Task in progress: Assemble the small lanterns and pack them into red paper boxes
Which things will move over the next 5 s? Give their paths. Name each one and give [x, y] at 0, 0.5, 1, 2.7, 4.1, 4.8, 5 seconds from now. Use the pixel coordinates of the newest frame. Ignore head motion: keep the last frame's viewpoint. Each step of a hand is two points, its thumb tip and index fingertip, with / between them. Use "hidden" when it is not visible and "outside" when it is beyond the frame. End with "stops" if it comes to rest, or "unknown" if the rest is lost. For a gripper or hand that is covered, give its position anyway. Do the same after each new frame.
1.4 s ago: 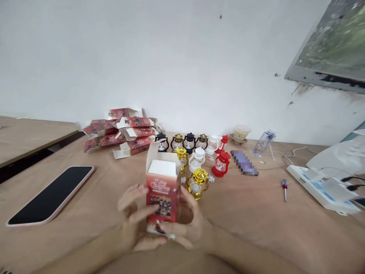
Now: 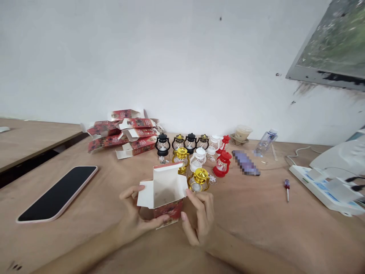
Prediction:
red paper box: [167, 199] [164, 193] [164, 189] hidden [169, 201] [172, 204] [172, 203]
gold lantern: [199, 181] [199, 181] [193, 185] [160, 182] [169, 182] [168, 196] [171, 196]
left hand: [165, 211]/[148, 190] [164, 205]/[146, 182] [160, 202]/[147, 182] unknown
right hand: [187, 213]/[187, 191] [193, 198]/[198, 183] [193, 195]/[191, 172] [155, 197]/[167, 146] [166, 187]/[164, 177] [171, 191]/[166, 196] [193, 166]/[176, 168]

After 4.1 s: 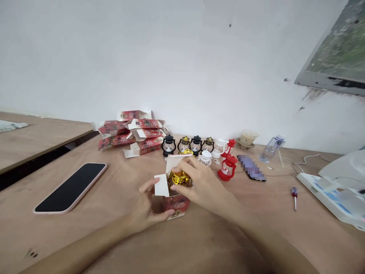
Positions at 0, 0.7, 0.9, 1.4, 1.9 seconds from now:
red paper box: [176, 201] [179, 204] [180, 203] [182, 210] [182, 212]
gold lantern: [180, 181] [179, 195] [180, 195] [185, 205] hidden
left hand: [169, 207]/[158, 180] [170, 217]/[161, 181] [170, 216]/[169, 186] [171, 232]/[173, 199] [172, 234]/[165, 188]
right hand: [175, 186]/[173, 176] [179, 191]/[174, 196] [201, 167]/[185, 169] [188, 195]/[180, 150] [188, 224]/[168, 184]

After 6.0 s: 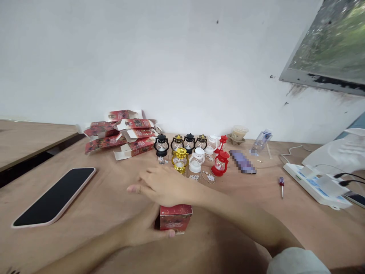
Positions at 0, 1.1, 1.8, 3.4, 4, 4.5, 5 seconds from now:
red paper box: [175, 217] [163, 180] [178, 108] [175, 125] stops
gold lantern: [180, 161] [180, 161] [180, 161] [177, 160] [183, 180] [198, 177] [197, 184]
left hand: [176, 235]/[179, 215] [172, 200]/[168, 163] [182, 115]/[175, 102] [178, 180]/[189, 170] [179, 182]/[183, 171] [177, 173]/[180, 169] [180, 184]/[183, 181]
right hand: [126, 192]/[141, 187] [164, 215]/[153, 173] [185, 105]/[183, 102] [173, 159]/[176, 153] [185, 194]/[186, 179] [189, 186]/[195, 174] [186, 189]/[191, 178]

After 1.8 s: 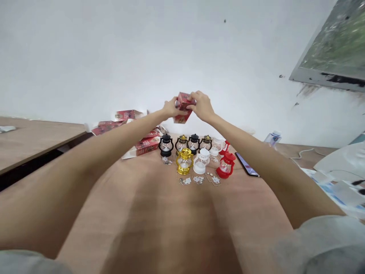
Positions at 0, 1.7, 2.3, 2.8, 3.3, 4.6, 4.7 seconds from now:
red paper box: [184, 107] [181, 125] stops
gold lantern: [184, 161] [182, 160] [188, 181] [203, 178] [202, 185] stops
left hand: [187, 114]/[180, 102] [183, 181]/[195, 170] [184, 183]/[188, 171] [182, 174]/[184, 169] [184, 185]/[187, 182] [201, 184]/[203, 188] [204, 188]/[206, 193]
right hand: [190, 105]/[188, 101] [177, 159]/[180, 153] [190, 195]/[191, 180] [193, 187]/[199, 175] [191, 190]/[196, 179] stops

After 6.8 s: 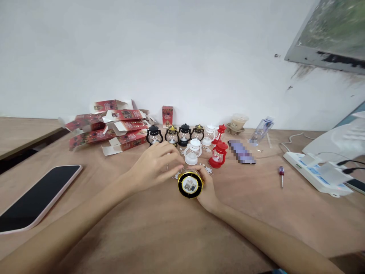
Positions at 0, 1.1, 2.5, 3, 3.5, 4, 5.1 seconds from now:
gold lantern: [190, 184] [192, 182] [192, 180] [191, 183] [194, 176] stops
left hand: [181, 164]/[182, 164] [189, 176]/[182, 178] [191, 183]/[187, 185] [186, 182]/[187, 187] [170, 170]/[172, 168] [171, 172]/[171, 173] [189, 176]/[193, 175]

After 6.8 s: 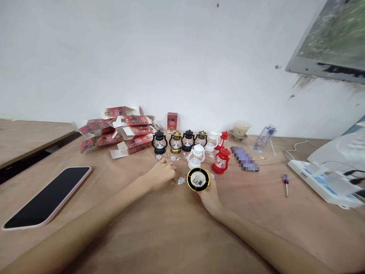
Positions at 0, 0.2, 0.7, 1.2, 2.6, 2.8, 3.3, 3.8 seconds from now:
gold lantern: [198, 180] [198, 179] [197, 180] [196, 182] [192, 190] stops
left hand: [173, 180]/[172, 182] [173, 178]/[173, 183] [181, 164]/[186, 164] [199, 188]/[197, 185] [196, 194]/[195, 184] [199, 191]/[198, 181] stops

